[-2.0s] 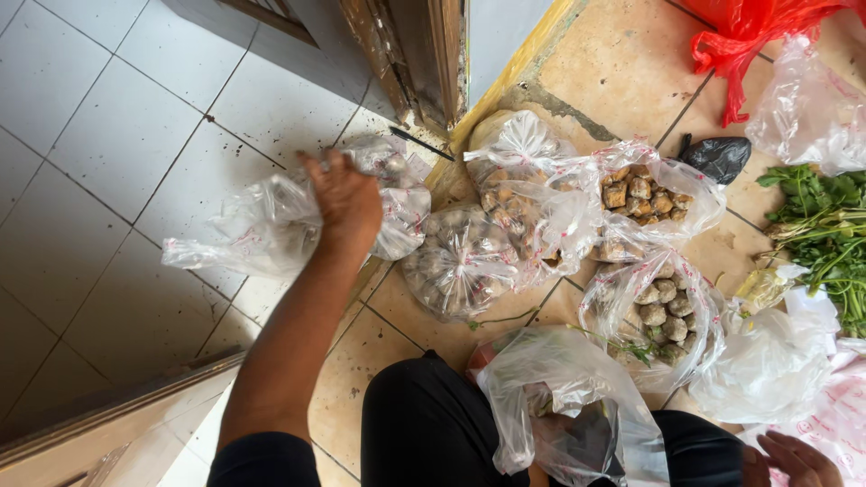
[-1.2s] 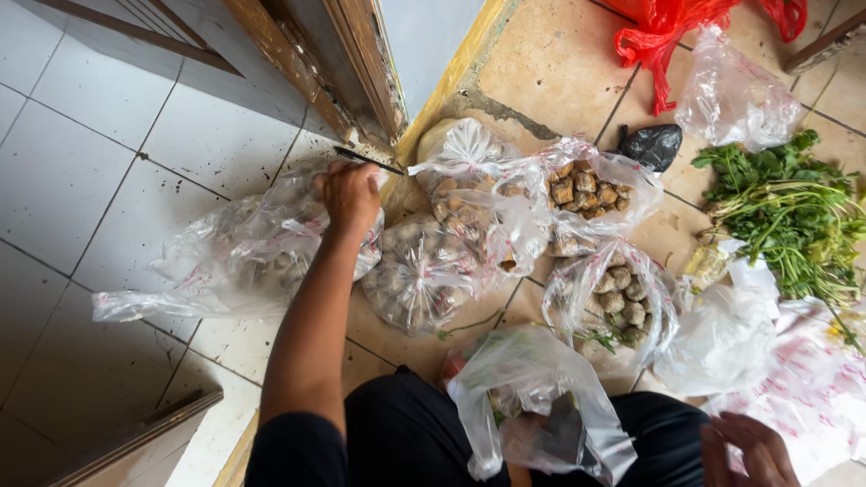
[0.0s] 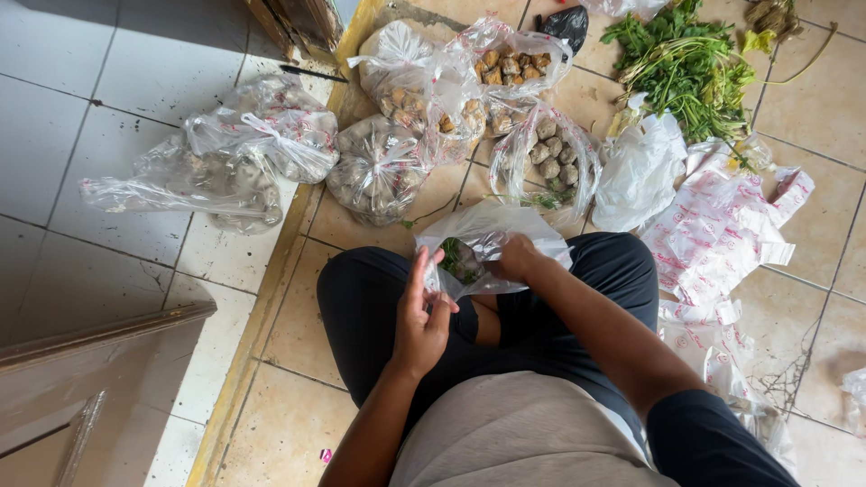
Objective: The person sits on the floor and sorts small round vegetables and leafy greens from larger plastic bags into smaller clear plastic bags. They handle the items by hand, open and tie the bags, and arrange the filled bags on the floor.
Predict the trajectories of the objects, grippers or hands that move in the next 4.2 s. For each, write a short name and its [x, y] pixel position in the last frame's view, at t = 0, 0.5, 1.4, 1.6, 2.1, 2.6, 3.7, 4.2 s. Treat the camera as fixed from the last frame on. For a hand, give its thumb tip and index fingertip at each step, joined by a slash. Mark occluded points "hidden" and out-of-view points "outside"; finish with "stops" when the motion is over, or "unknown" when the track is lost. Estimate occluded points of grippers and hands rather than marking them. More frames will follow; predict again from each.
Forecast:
clear bag of round vegetables and greens: [484, 253] [486, 243] [527, 243] [531, 272] [495, 247] [478, 249] [465, 232] [469, 233]
left hand: [445, 295]/[421, 247] [446, 286]/[431, 238] [479, 225]/[481, 211] [513, 213]/[523, 207] [448, 230]/[462, 225] [445, 224]/[438, 220] [453, 210]/[459, 214] [476, 240]/[493, 216]
right hand: [482, 255]/[485, 252] [483, 276]/[478, 271] [556, 188]/[544, 153] [525, 191]/[519, 135] [478, 278]/[472, 265] [501, 247]/[500, 241] [475, 236]/[471, 244] [485, 247]/[487, 246]

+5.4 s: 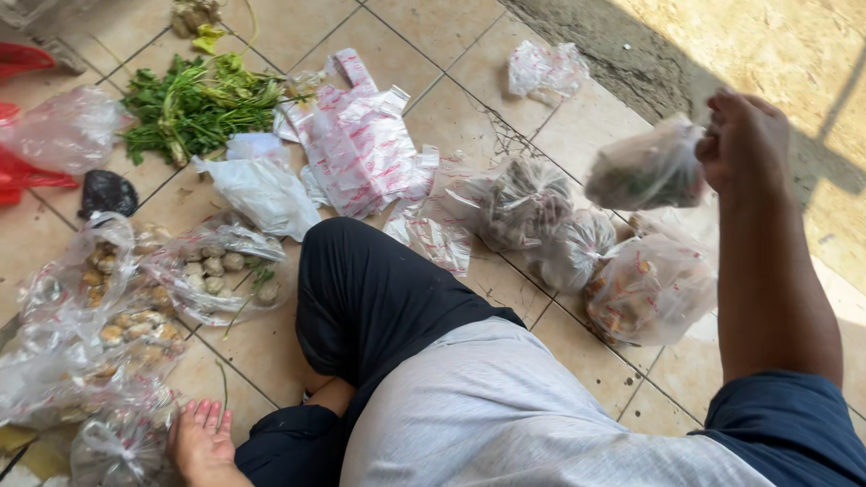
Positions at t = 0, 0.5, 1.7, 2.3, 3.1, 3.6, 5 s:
clear bag of round vegetables and greens: [649, 169] [587, 196] [574, 208] stops
large empty plastic bag with pink print: [359, 142] [359, 142] [362, 183] [348, 339] [280, 395] [337, 178] [323, 169]
small clear plastic bag: hidden hidden hidden hidden hidden [244, 411] outside
left hand: [185, 402]/[192, 399] [194, 411]/[197, 394] [330, 249]/[345, 248] [263, 398]/[260, 386] [278, 375]/[257, 379] [262, 415]/[270, 408] [211, 473]/[219, 462]
right hand: [714, 99]/[708, 110] [583, 185]/[601, 170] [340, 245]/[341, 238] [293, 281]/[296, 247] [293, 372]/[276, 367] [340, 243]/[333, 228] [234, 398]/[224, 397]

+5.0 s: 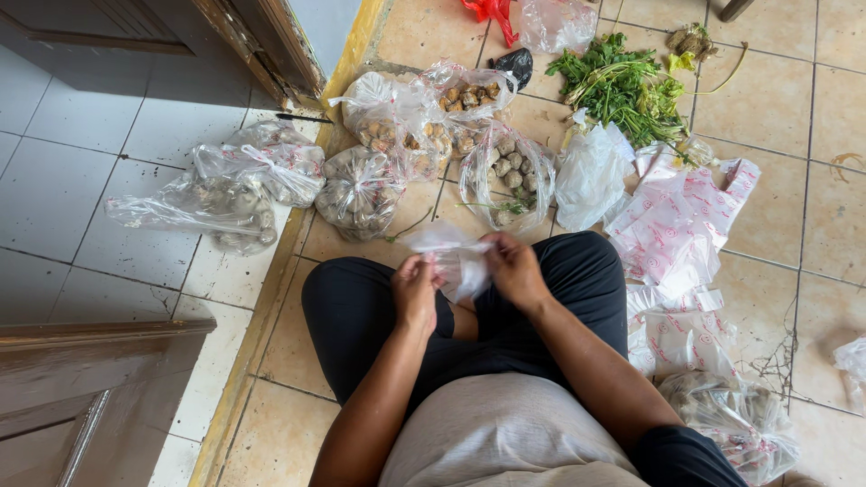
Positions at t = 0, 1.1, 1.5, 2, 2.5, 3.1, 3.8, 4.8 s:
small clear plastic bag: [451, 261] [467, 236] [437, 232] [437, 223] [442, 235] [444, 200] [444, 200] [457, 210]
open clear bag of grey round vegetables: [507, 179] [507, 179] [507, 179] [507, 179] [507, 179] [513, 183] [517, 177] [523, 187]
small leafy green sprig: [513, 208] [513, 208] [513, 208] [498, 204] [623, 128] [609, 142] hidden hidden
left hand: [427, 257]/[434, 259] [442, 263]/[439, 263] [431, 217]/[429, 192] [423, 217]/[426, 198] [442, 242]/[452, 221] [491, 194]/[452, 185] [471, 187]/[459, 175] [418, 182]/[436, 173]
right hand: [491, 249]/[488, 242] [490, 237]/[487, 228] [482, 246]/[478, 220] [499, 202]/[498, 196] [602, 135]/[618, 113] [552, 195]/[556, 161] [568, 178]/[578, 150] [497, 224]/[497, 217]

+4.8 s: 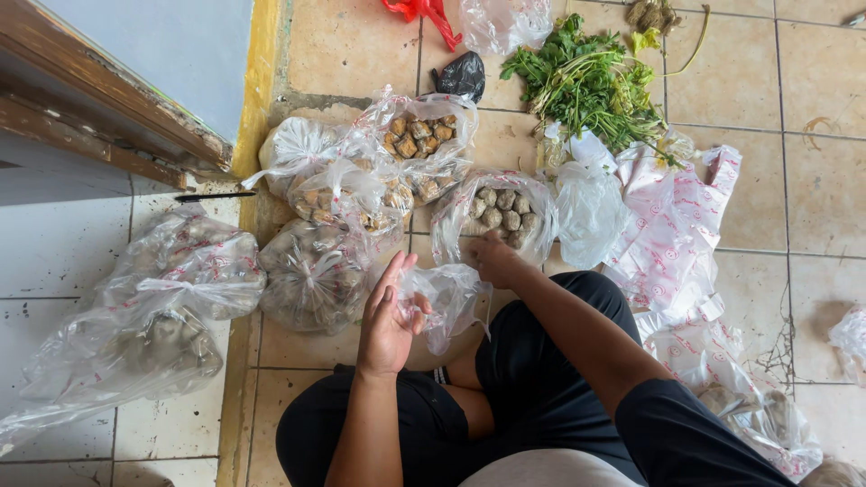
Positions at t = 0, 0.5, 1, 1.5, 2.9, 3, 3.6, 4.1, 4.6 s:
small clear plastic bag: [444, 300] [450, 307] [452, 315] [446, 303] [661, 300] [664, 346] [710, 362] [666, 347] [687, 367]
open clear bag of grey round vegetables: [497, 216] [497, 216] [497, 216] [497, 216] [497, 216] [497, 216] [497, 216] [491, 229] [495, 240]
left hand: [390, 285]/[404, 252] [410, 291]/[417, 258] [410, 289]/[422, 258] [411, 292]/[417, 259] [445, 306]/[433, 292] [447, 311]/[434, 296] [445, 276]/[403, 256] [440, 239]/[436, 231] [431, 288]/[434, 281]
right hand: [474, 260]/[471, 251] [490, 244]/[494, 233] [472, 249]/[481, 232] [495, 236]/[488, 234] [636, 348]/[628, 316] [619, 350]/[611, 321] [717, 384]/[709, 359] [645, 352]/[637, 330] [607, 343]/[605, 331]

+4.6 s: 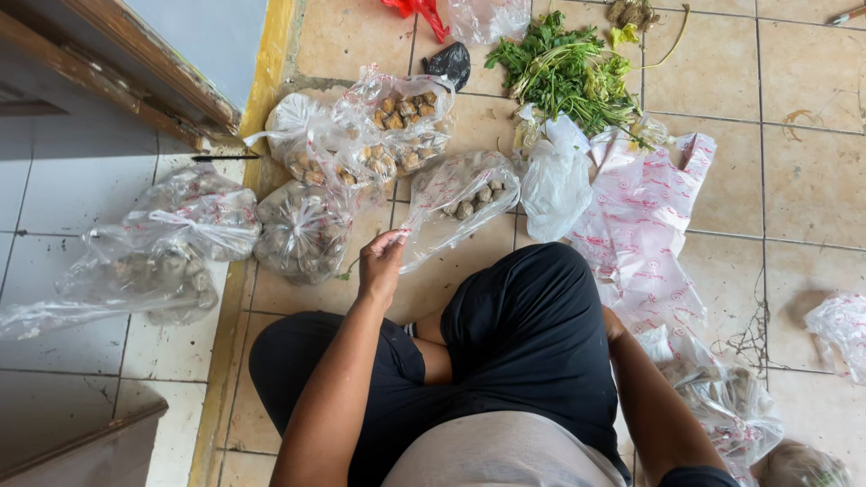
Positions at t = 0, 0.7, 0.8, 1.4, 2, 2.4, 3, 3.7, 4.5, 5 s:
small clear plastic bag: [649, 345] [644, 334] [640, 332] [622, 325] hidden hidden hidden hidden hidden hidden
open clear bag of grey round vegetables: [460, 199] [464, 217] [466, 219] [453, 222] [449, 230] [453, 230] [449, 225] [440, 223] [437, 231] [436, 235]
crumpled white plastic bag: [555, 187] [555, 187] [555, 187] [555, 187] [584, 197] [598, 211] stops
left hand: [402, 238]/[407, 234] [402, 243]/[405, 242] [403, 242]/[406, 241] [398, 273]/[401, 267] [379, 290]/[380, 289] [386, 283]/[386, 281] [346, 257]/[346, 257] [428, 267]/[432, 252] [458, 273]/[456, 240] [463, 280]/[458, 245]
right hand: [576, 319]/[577, 310] [643, 309]/[661, 286] [630, 305]/[641, 285] [561, 229]/[572, 238] [542, 189]/[563, 186] [415, 229]/[424, 193] [473, 205]/[504, 194] [452, 292]/[461, 277] [460, 246]/[457, 229] [462, 228]/[460, 209]

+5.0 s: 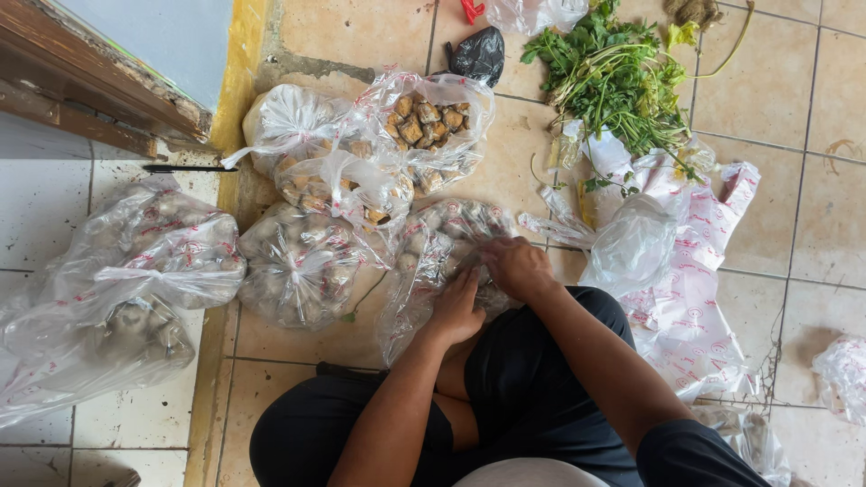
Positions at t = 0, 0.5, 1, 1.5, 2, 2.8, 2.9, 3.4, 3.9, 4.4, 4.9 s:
open clear bag of grey round vegetables: [449, 257] [441, 260] [442, 264] [439, 256] [440, 257] [454, 248] [453, 246] [468, 258] [472, 325] [469, 298] [442, 306]
left hand: [481, 310]/[474, 267] [486, 312]/[475, 267] [490, 314]/[476, 269] [471, 284]/[456, 248] [476, 289]/[461, 252] [486, 290]/[472, 268] [488, 303]/[473, 272] [426, 322]/[415, 318] [407, 355]/[406, 354] [471, 347]/[465, 335] [465, 336]/[465, 332]
right hand: [486, 258]/[483, 233] [472, 230]/[470, 200] [450, 231]/[445, 201] [454, 235]/[446, 207] [453, 235]/[443, 205] [419, 252]/[409, 220] [423, 263]/[415, 229] [483, 326]/[478, 299] [547, 299]/[544, 291] [350, 314]/[337, 302] [320, 275]/[323, 263]

